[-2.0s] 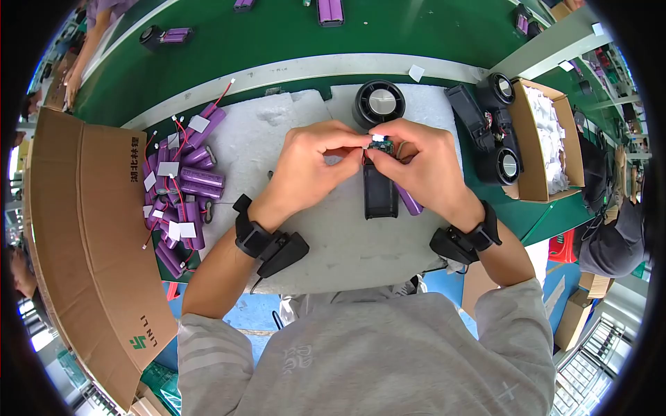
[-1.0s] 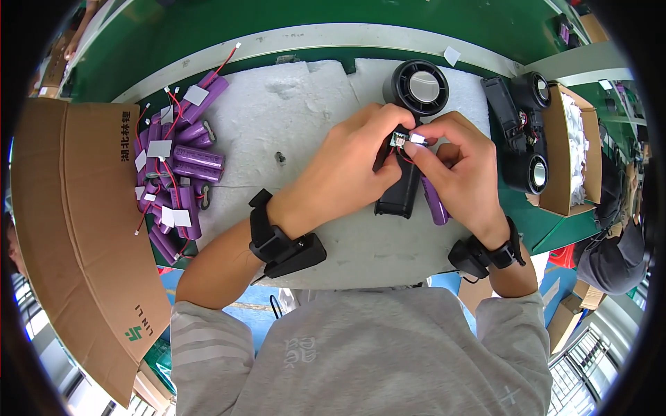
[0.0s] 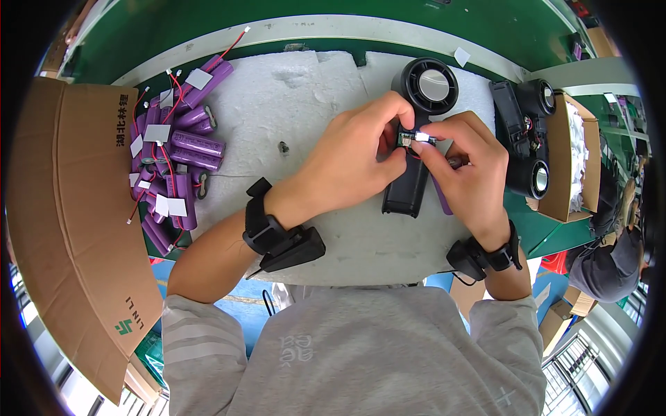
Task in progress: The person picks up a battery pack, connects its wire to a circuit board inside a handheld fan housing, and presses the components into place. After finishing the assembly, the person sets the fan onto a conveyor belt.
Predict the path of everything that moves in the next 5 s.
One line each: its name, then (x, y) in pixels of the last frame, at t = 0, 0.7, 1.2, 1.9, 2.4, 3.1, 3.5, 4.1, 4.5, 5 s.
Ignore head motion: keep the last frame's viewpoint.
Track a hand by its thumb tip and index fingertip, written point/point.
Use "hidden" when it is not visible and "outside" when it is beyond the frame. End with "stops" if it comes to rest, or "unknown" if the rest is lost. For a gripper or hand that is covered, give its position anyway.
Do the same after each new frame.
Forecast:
black handheld fan housing: (412, 161) (414, 164) (409, 162) (394, 131) (399, 129) (404, 125) (404, 125) (406, 123) (403, 126) (397, 123)
purple battery pack: (444, 194) (444, 194) (450, 190) (456, 138) (440, 133) (442, 133) (442, 133) (452, 129) (446, 131) (445, 127)
small green circuit board: (415, 138) (417, 143) (418, 149) (394, 121) (400, 124) (406, 121) (405, 122) (409, 117) (405, 123) (398, 120)
left hand: (397, 153)/(404, 128) (402, 144)/(417, 130) (402, 147)/(422, 140) (378, 131)/(405, 111) (380, 132)/(405, 114) (391, 129)/(414, 109) (390, 131)/(412, 112) (393, 126)/(416, 107) (389, 133)/(412, 114) (386, 128)/(408, 109)
right hand: (419, 144)/(423, 126) (422, 146)/(428, 126) (429, 188)/(425, 130) (454, 140)/(449, 115) (458, 143)/(458, 133) (465, 143)/(463, 137) (459, 144)/(461, 140) (574, 121)/(575, 116) (455, 140)/(471, 125) (568, 111)/(567, 111)

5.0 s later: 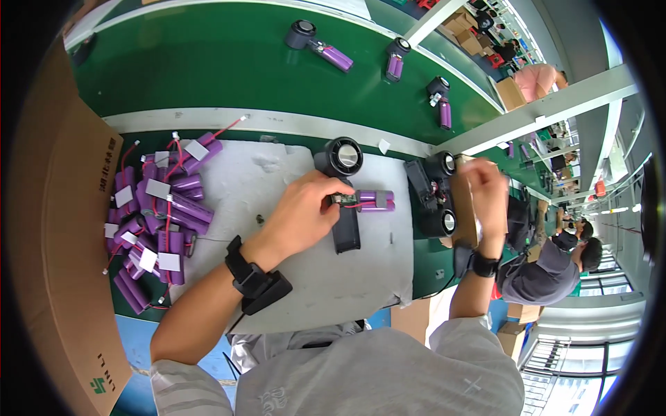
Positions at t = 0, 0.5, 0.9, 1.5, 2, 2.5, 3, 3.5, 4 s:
purple battery pack: (375, 201) (375, 201) (375, 201) (375, 201) (375, 201) (367, 206) (371, 235) (374, 227) (340, 234)
small green circuit board: (343, 199) (350, 199) (350, 199) (353, 198) (346, 198) (332, 189) (334, 195) stops
black handheld fan with purple battery: (442, 102) (442, 102) (449, 104) (431, 107) (410, 179) stops
small green circuit board: (434, 99) (434, 99) (423, 131) (409, 168) (400, 192) stops
left hand: (334, 205)/(350, 190) (337, 206)/(353, 193) (339, 205)/(354, 191) (343, 206)/(358, 194) (334, 206)/(351, 193) (320, 200)/(336, 183) (329, 206)/(339, 187) (330, 201)/(339, 185) (327, 202)/(333, 186)
right hand: (469, 170)/(468, 170) (457, 98)/(458, 98) (437, 86)/(437, 84) (434, 104)/(447, 117) (414, 211)/(427, 185) (364, 215)/(353, 183) (378, 254)/(347, 197) (384, 258)/(357, 184) (347, 263)/(338, 214)

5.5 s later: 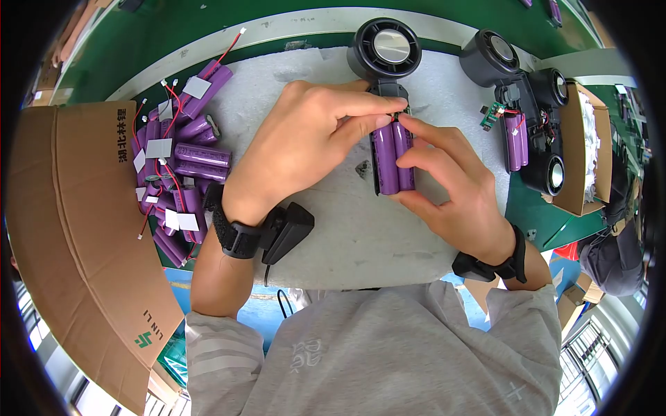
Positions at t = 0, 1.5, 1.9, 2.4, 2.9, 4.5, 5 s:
black handheld fan housing: (389, 109) (387, 111) (382, 114) outside stops
purple battery pack: (393, 157) (389, 160) (380, 170) outside stops
black handheld fan with purple battery: (506, 102) (506, 102) (506, 102) (506, 101) (506, 101) (411, 112) (412, 115)
small green circuit board: (491, 115) (491, 115) (491, 115) (491, 115) (491, 115) (380, 113) (380, 113)
left hand: (379, 121)/(394, 105) (392, 151)/(399, 102) (394, 142)/(407, 99) (363, 65)/(310, 5) (305, 35)/(246, 13) (398, 138)/(391, 94) (397, 141)/(394, 94)
right hand: (402, 193)/(403, 162) (401, 190)/(393, 128) (409, 185)/(401, 126) (402, 0)/outside (526, 105)/(535, 64) (423, 131)/(421, 118) (419, 144)/(422, 131)

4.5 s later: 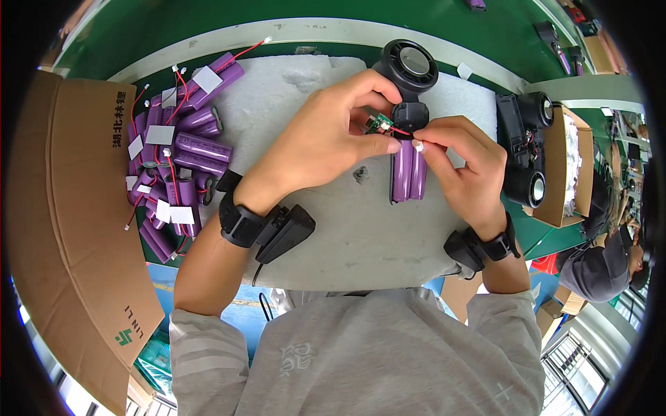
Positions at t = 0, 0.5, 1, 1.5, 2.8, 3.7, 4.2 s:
small green circuit board: (379, 124) (379, 124) (377, 130) (379, 120) (387, 114) (395, 116) (394, 119)
left hand: (395, 148)/(393, 107) (393, 151)/(394, 107) (386, 149)/(388, 129) (384, 140)/(390, 125) (378, 136)/(396, 107) (372, 126)/(398, 119) (364, 122)/(385, 123)
right hand: (419, 144)/(418, 131) (413, 155)/(418, 143) (412, 153)/(418, 145) (403, 145)/(414, 135) (402, 142)/(408, 127) (405, 141)/(408, 120) (406, 140)/(412, 120)

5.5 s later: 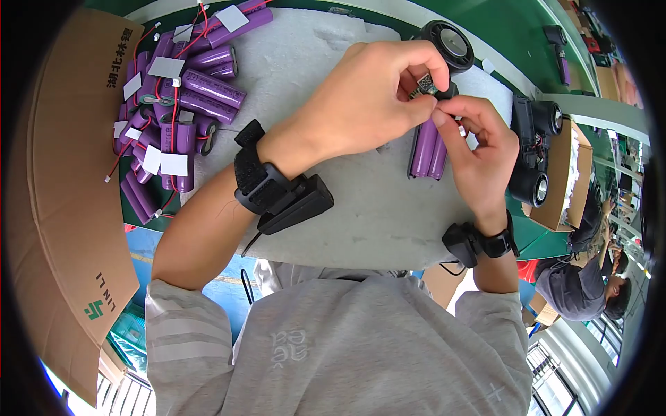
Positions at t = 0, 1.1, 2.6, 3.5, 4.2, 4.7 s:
small green circuit board: (427, 86) (433, 90) (443, 88) (440, 87) (441, 92) (443, 96)
left hand: (422, 104)/(431, 88) (433, 107)/(447, 59) (418, 102)/(418, 91) (424, 104)/(429, 74) stops
right hand: (435, 114)/(441, 101) (450, 101)/(452, 79) (450, 94)/(448, 82) (446, 96)/(449, 80) (440, 105)/(445, 84) (441, 105)/(443, 79)

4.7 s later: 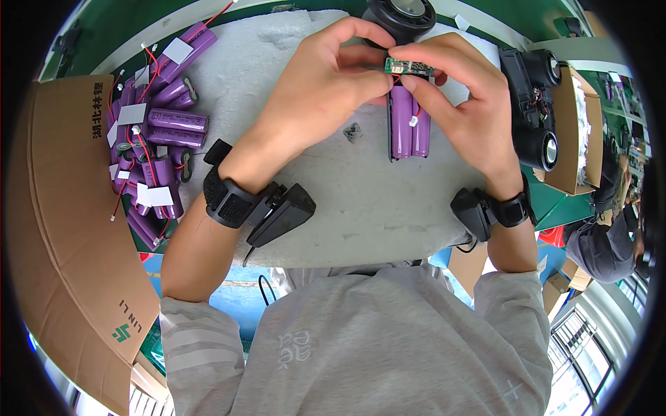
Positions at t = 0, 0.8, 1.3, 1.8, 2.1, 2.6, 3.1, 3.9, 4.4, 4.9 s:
left hand: (394, 79)/(392, 46) (395, 76)/(395, 48) (398, 77)/(397, 50) (396, 77)/(399, 51) (397, 80)/(397, 50) (398, 81)/(384, 68) stops

